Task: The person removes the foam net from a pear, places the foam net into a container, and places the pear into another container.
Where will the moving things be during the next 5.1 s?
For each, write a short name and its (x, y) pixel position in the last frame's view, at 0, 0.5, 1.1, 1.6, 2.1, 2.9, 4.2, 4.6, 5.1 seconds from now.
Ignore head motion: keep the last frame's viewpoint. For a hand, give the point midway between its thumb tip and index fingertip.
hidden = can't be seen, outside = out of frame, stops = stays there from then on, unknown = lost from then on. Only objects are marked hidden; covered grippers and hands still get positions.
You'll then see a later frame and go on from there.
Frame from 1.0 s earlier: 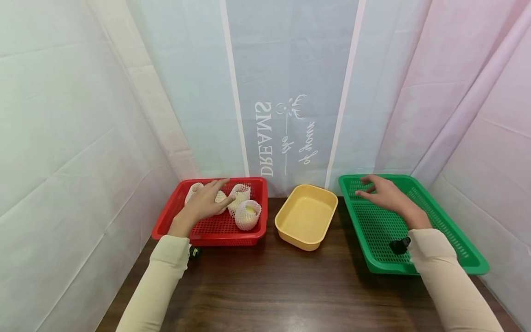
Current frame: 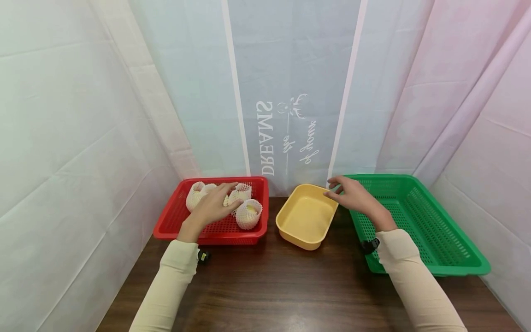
left hand: (244, 194) (248, 195) (251, 199) (254, 201) (254, 206) (253, 210) (253, 214) stops
right hand: (330, 188) (314, 192) (297, 197) (284, 199) (274, 202) (269, 203) stops

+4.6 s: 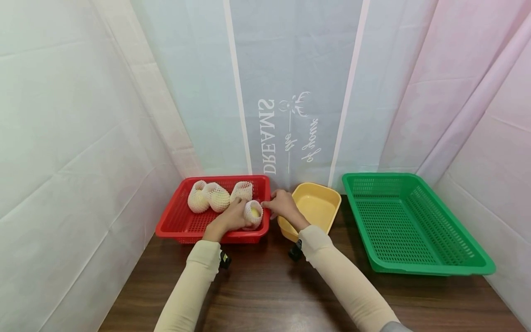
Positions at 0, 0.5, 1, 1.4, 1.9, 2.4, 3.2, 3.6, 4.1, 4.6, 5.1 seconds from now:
yellow-green pear: (252, 216) (253, 216) (253, 216) (254, 215) (253, 214) (251, 213) (251, 208) (252, 206) (252, 202) (254, 200) (259, 202)
white foam net: (253, 215) (253, 215) (254, 215) (254, 214) (254, 213) (251, 212) (251, 207) (252, 205) (252, 201) (254, 199) (259, 201)
left hand: (255, 216) (256, 215) (257, 216) (257, 216) (258, 219) (256, 218) (256, 214) (257, 208) (256, 203) (259, 204) (265, 206)

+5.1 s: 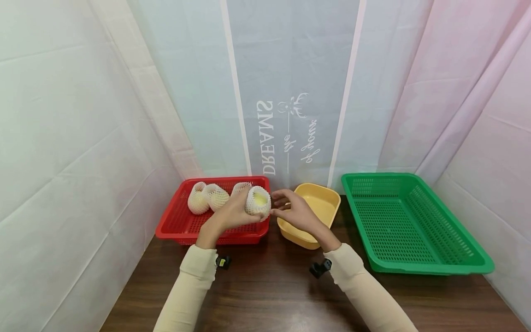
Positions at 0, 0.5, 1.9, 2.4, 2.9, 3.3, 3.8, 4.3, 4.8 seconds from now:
yellow-green pear: (258, 203) (262, 204) (277, 208) (281, 211) (285, 216) (288, 223) (291, 228) (292, 237) (293, 246)
white foam net: (258, 202) (262, 204) (277, 207) (281, 210) (285, 215) (288, 222) (290, 227) (292, 236) (293, 245)
left hand: (264, 207) (269, 208) (281, 212) (283, 215) (287, 220) (290, 227) (292, 234) (294, 243) (295, 250)
right hand: (274, 204) (276, 208) (288, 213) (293, 215) (296, 219) (299, 226) (301, 233) (303, 242) (303, 249)

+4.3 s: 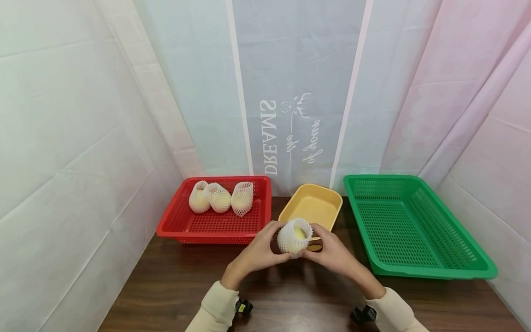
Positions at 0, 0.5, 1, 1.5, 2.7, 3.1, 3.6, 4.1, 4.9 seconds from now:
yellow-green pear: (294, 238) (294, 247) (294, 255) (294, 258) (294, 259) stops
white foam net: (294, 237) (294, 246) (294, 254) (294, 258) (294, 258) (295, 260) stops
left hand: (295, 244) (296, 251) (298, 260) (298, 264) (301, 263) stops
right hand: (304, 242) (304, 250) (303, 258) (302, 262) (303, 262) (308, 257) (305, 250) (303, 257) (300, 261)

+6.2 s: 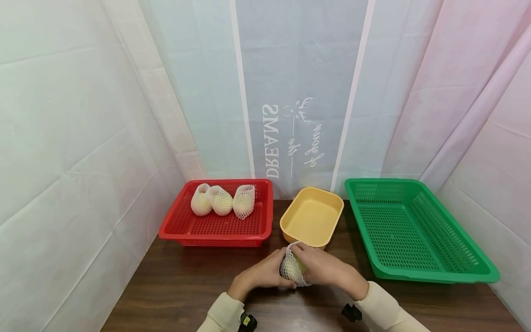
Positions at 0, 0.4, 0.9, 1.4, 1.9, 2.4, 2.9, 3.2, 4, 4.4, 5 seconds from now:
yellow-green pear: (295, 267) (296, 267) (296, 267) (296, 265) (297, 264) (297, 263) (298, 261) (298, 260) (298, 258) (299, 256) (302, 253)
right hand: (303, 269) (304, 270) (304, 270) (305, 270) (302, 269) (302, 266) (300, 265) (299, 264) (300, 263) (301, 260) (303, 255)

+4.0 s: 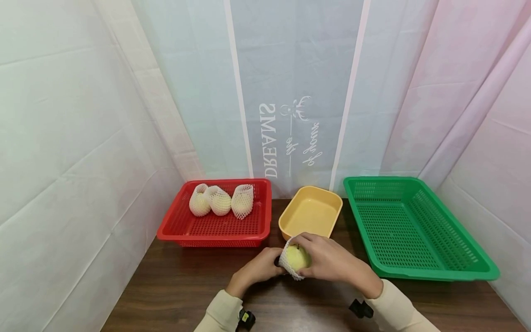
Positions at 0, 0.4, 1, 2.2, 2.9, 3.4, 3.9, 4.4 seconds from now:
yellow-green pear: (297, 257) (298, 256) (300, 253) (308, 239) (314, 228) (317, 223) (321, 219) (327, 214)
white foam net: (288, 262) (289, 263) (291, 264) (295, 257) (294, 251) (296, 243) (298, 238) (300, 232)
left hand: (294, 268) (294, 269) (295, 268) (296, 265) (294, 261) (295, 255) (297, 247) (299, 243)
right hand: (299, 262) (300, 260) (302, 255) (309, 241) (315, 230) (319, 225) (322, 221) (328, 216)

